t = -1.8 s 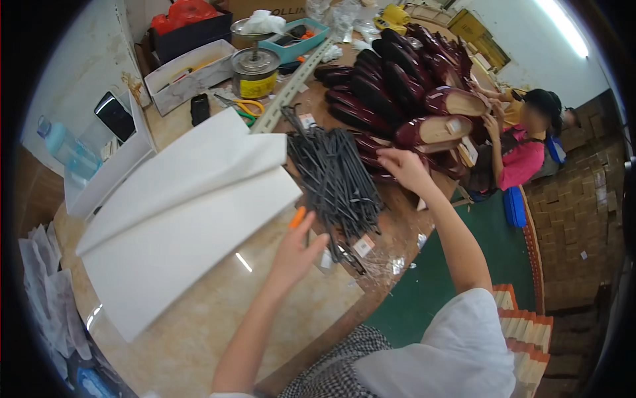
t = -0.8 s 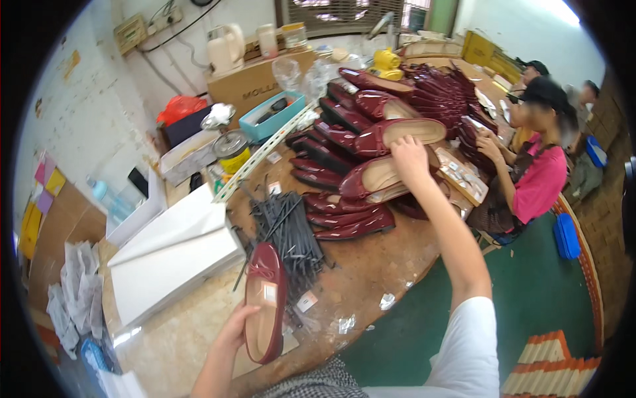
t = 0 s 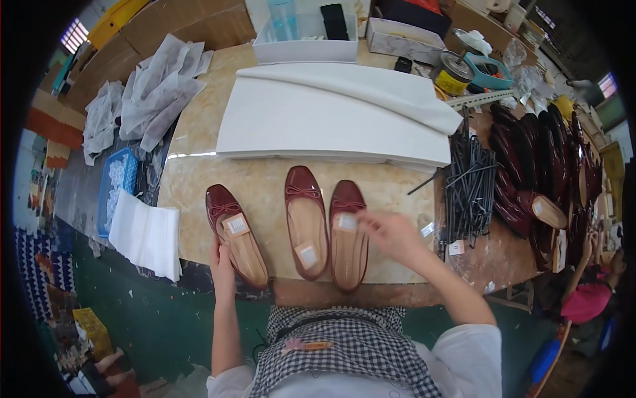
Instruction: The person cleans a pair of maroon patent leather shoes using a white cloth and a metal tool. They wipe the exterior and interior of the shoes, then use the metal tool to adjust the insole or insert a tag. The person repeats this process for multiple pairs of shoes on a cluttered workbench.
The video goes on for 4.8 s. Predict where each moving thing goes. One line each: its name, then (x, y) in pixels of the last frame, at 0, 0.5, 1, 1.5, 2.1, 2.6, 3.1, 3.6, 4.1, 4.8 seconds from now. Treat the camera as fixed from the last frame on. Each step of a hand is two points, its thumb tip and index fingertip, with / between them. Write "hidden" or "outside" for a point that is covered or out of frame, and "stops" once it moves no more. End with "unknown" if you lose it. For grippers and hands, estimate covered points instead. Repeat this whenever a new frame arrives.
maroon patent shoe: (237, 237) (289, 231) stops
maroon patent shoe: (306, 222) (306, 222) (306, 222) (306, 222) (306, 222) (306, 222) (306, 222) (306, 222) (334, 227) (336, 226)
maroon patent shoe: (349, 236) (381, 228) (375, 217) stops
white tissue paper sheet: (336, 109) (336, 109) (333, 110) (392, 249) (412, 219) (372, 218) (374, 208) stops
white tissue paper sheet: hidden hidden hidden (335, 115) (335, 115) (335, 115) (323, 112) (337, 245) (332, 231) (330, 215)
left hand: (222, 241)/(218, 232) (296, 199)/(273, 161) (334, 97)/(329, 74) (393, 314)/(399, 300) (388, 263)/(386, 231) (391, 288)/(387, 257) (332, 116)/(325, 96) (337, 238)/(334, 221) (364, 295)/(353, 270) (321, 115)/(316, 90)
right hand: (366, 224)/(365, 204) (406, 234)/(406, 220) (400, 239)/(397, 223) (404, 238)/(388, 230) (411, 227)/(412, 211) (380, 216)/(388, 189) (402, 240)/(406, 219) (354, 260)/(352, 221) (344, 229)/(338, 210) (366, 237)/(367, 216)

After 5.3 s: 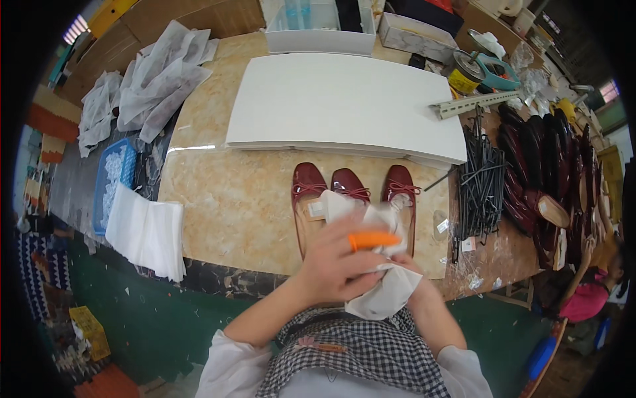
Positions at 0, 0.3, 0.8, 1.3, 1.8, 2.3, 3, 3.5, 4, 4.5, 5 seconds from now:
maroon patent shoe: (308, 204) (308, 204) (307, 231) (307, 234) (327, 234) (340, 210) (321, 213) (317, 195) (317, 209) (264, 226) (252, 220)
maroon patent shoe: (351, 190) (351, 190) (351, 190) (351, 190) (351, 190) (351, 190) (351, 190) (351, 190) (351, 190) (351, 190) (360, 224)
white tissue paper sheet: (353, 209) (353, 209) (353, 209) (353, 209) (353, 209) (353, 209) (353, 209) (353, 209) (353, 209) (353, 209) (328, 210)
white tissue paper sheet: (373, 259) (320, 245) (307, 247) (307, 240) (335, 227) (357, 191) (340, 191) (320, 173) (314, 187) (275, 213) (261, 206)
black plastic shoe stick: hidden hidden hidden hidden hidden (480, 183) (544, 184) (365, 206) (337, 195) (275, 221) (248, 220)
left hand: (369, 262)/(372, 250) (308, 215)/(324, 203) (348, 291)/(331, 260) (355, 294)/(338, 266) (321, 273)/(310, 240) (314, 224)/(349, 228) (291, 223)/(333, 223) (297, 209)/(327, 202) (306, 240)/(320, 206) (253, 226)/(254, 222) (318, 226)/(334, 214)
right hand: (382, 249)/(371, 229) (337, 254)/(332, 219) (321, 241)/(315, 226) (317, 244)/(314, 230) (336, 210)/(343, 170) (475, 167)/(475, 167) (519, 174)/(517, 171) (381, 245)/(376, 218) (349, 226)/(347, 200) (435, 206)/(432, 189) (473, 212)/(477, 205)

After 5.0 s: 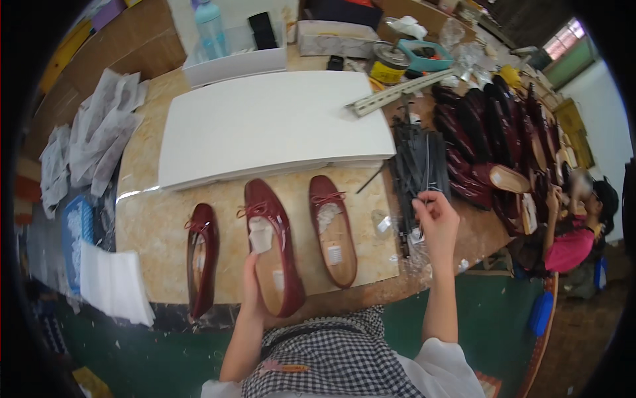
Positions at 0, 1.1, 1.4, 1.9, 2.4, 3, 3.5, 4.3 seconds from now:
maroon patent shoe: (202, 260) (202, 260) (202, 260) (202, 260) (202, 260) (202, 260) (202, 260) (164, 214)
maroon patent shoe: (273, 248) (260, 240) (232, 234) (228, 257) (228, 257) (228, 257) (228, 257) (189, 219)
maroon patent shoe: (333, 231) (333, 231) (333, 231) (307, 242) (264, 238) (258, 226) (252, 240) (213, 243)
white tissue paper sheet: (328, 214) (328, 214) (328, 214) (308, 216) (260, 211) (257, 201) (254, 211) hidden
white tissue paper sheet: (260, 234) (257, 217) (246, 225) (228, 239) (228, 239) (228, 239) (228, 239) hidden
black plastic shoe stick: (428, 174) (262, 235) (248, 244) (225, 257) (225, 257) (225, 257) (225, 257) hidden
black plastic shoe stick: hidden hidden (415, 191) (420, 196) (394, 239) (291, 250) (270, 226) hidden
left hand: (254, 252)/(270, 235) (246, 259)/(268, 244) (253, 256)/(232, 232) (286, 246)/(319, 243) (241, 245)/(286, 241) (251, 241)/(264, 224) (256, 268)/(276, 235) (181, 257)/(177, 241)
right hand: (413, 203)/(417, 194) (268, 266)/(265, 241) (406, 205)/(410, 207) (423, 226)/(425, 211) (403, 238)/(387, 233) (305, 280)/(292, 250) (288, 252)/(284, 226) (363, 250)/(360, 234)

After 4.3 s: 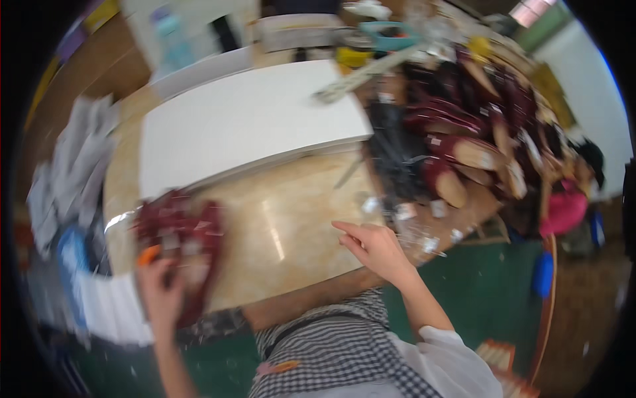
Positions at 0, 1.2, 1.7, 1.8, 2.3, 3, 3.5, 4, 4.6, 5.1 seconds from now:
maroon patent shoe: (149, 234) (96, 229) stops
maroon patent shoe: (174, 234) (102, 221) stops
maroon patent shoe: (202, 254) (122, 210) stops
maroon patent shoe: (444, 182) (433, 174) (198, 275) (194, 284) (242, 253) stops
maroon patent shoe: (467, 152) (468, 161) (271, 246) (271, 246) (279, 244) (272, 234) stops
maroon patent shoe: hidden hidden (462, 160) (465, 159) (399, 210) (325, 235) (325, 235) (313, 217) (306, 229) (305, 227)
white tissue paper sheet: (253, 124) (253, 124) (253, 124) (253, 124) (253, 124) (278, 159) (325, 267) (303, 234) (289, 233) (286, 226)
left hand: (174, 273)/(167, 258) (336, 268)/(329, 232) (190, 283)/(185, 272) (184, 288)/(183, 277) (306, 310)/(298, 299) (299, 201)/(293, 196) (308, 235)/(310, 220) (352, 287)/(335, 265) (329, 296)/(318, 263) (326, 300)/(318, 271)
right hand: (351, 235)/(345, 220) (443, 167)/(453, 158) (360, 191)/(359, 178) (431, 161)/(435, 151) (421, 212)/(416, 198) (367, 226)/(367, 198) (335, 262)/(335, 224) (306, 226)/(304, 216) (301, 232)/(309, 195) (293, 206)/(297, 181)

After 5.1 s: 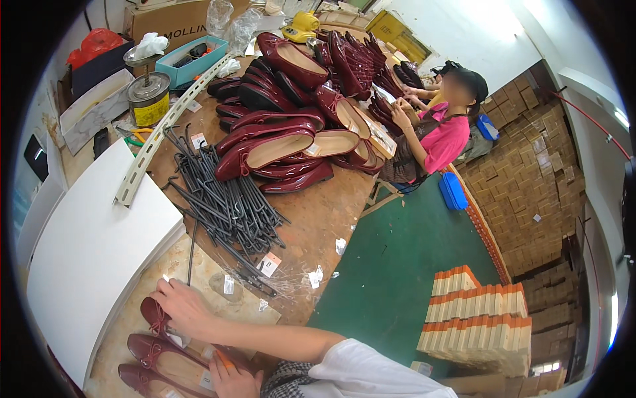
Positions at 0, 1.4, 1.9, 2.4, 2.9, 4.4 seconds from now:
maroon patent shoe: (171, 362) (171, 362) (171, 362) (168, 355) (172, 351) (183, 375)
white tissue paper sheet: (99, 254) (207, 335) (179, 383) (169, 356) (168, 339) (162, 355)
white tissue paper sheet: hidden (92, 251) (92, 251) (92, 251) (92, 251) (163, 360)
left hand: (257, 377)/(230, 360) outside/(240, 397) (145, 382)/(139, 355) (246, 378)/(226, 372) (250, 378)/(222, 371) (253, 385)/(212, 383)
right hand: (168, 318)/(154, 294) (211, 330)/(199, 320) outside/(167, 386) (177, 354)/(169, 348) (160, 341)/(137, 321) (169, 377)/(154, 375)

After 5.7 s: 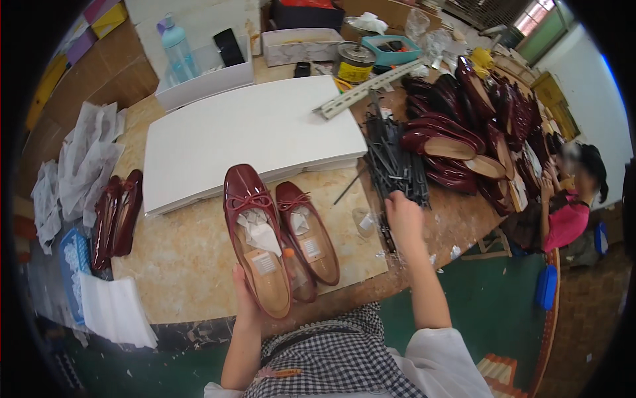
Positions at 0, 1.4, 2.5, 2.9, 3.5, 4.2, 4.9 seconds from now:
maroon patent shoe: (256, 241) (192, 274) stops
maroon patent shoe: (296, 271) (296, 271) (243, 243) (230, 247) (243, 248) (219, 271) (219, 271)
maroon patent shoe: (307, 233) (307, 233) (307, 233) (307, 233) (307, 233) (290, 253) (255, 248)
white tissue paper sheet: (299, 220) (299, 220) (299, 220) (299, 220) (299, 220) (279, 233) (246, 230)
white tissue paper sheet: (270, 237) (270, 237) (243, 224) (227, 227) (240, 229) (222, 259) (222, 259)
white tissue paper sheet: (258, 230) (189, 264) stops
black plastic shoe stick: (390, 179) (185, 275) stops
black plastic shoe stick: hidden (409, 170) (262, 243) (246, 245) (248, 246) (216, 273) (216, 273)
black plastic shoe stick: hidden hidden hidden hidden hidden (404, 183) (344, 207)
left hand: (224, 262)/(274, 250) (194, 284)/(174, 272) (235, 266)/(254, 248) (210, 278)/(248, 249) (224, 282)/(250, 252) (275, 258)/(283, 240) (223, 271)/(259, 246)
right hand: (386, 203)/(393, 195) (403, 181)/(403, 174) (281, 275)/(270, 253) (265, 280)/(254, 263) (251, 273)/(247, 249) (409, 188)/(409, 192) (340, 232)/(336, 222)

